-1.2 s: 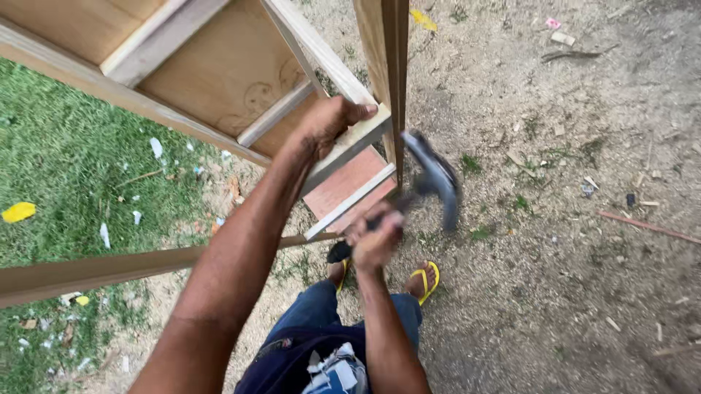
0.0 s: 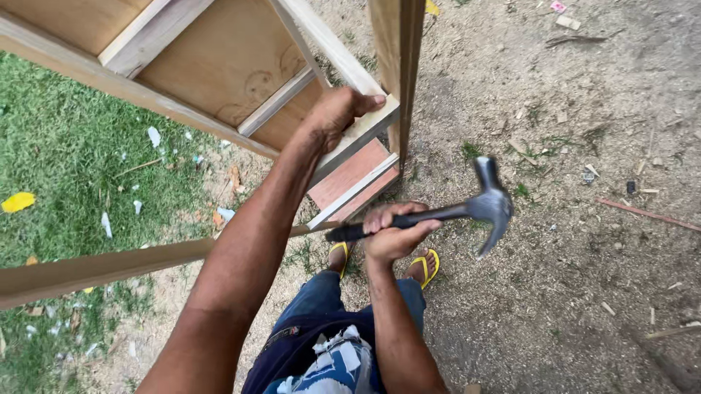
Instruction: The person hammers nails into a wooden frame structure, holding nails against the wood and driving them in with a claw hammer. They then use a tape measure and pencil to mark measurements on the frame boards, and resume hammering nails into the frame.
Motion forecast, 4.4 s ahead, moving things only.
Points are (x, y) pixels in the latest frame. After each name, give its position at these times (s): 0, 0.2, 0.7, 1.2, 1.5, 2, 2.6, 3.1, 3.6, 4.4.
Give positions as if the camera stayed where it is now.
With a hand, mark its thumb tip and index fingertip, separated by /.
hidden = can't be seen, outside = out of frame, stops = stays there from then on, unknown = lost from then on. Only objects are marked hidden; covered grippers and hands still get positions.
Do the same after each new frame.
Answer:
claw hammer: (447, 213) (394, 178) (458, 182) (479, 184) (471, 183) (431, 200) (429, 218) (434, 236) (396, 195) (407, 196)
small metal nail: hidden hidden hidden (410, 185) (410, 187) (395, 132) (395, 129) (393, 127) hidden hidden
left hand: (382, 100)/(382, 102) (381, 99)/(382, 101) (413, 170)/(405, 147) (397, 186)/(401, 166) (404, 192)/(409, 180) (387, 157)/(405, 134) (389, 153)/(407, 132) (388, 148)/(401, 129) (388, 147)/(400, 127) (337, 49)/(344, 70)
right hand: (430, 220)/(394, 213) (389, 193)/(364, 207) (406, 196)/(407, 184) (428, 189)/(422, 193) (428, 187)/(419, 193) (398, 211)/(393, 214) (420, 235)/(390, 234) (422, 241)/(381, 234) (398, 216)/(365, 220) (405, 219)/(371, 220)

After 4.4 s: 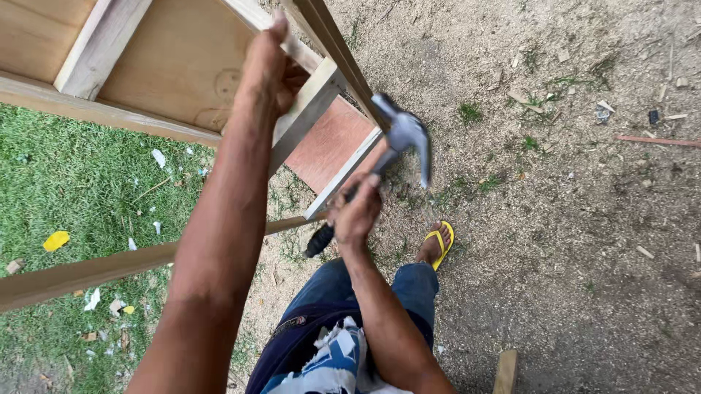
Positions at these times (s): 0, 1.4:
claw hammer: (382, 164) (366, 163)
left hand: (279, 23)/(294, 45) (310, 29)/(314, 47)

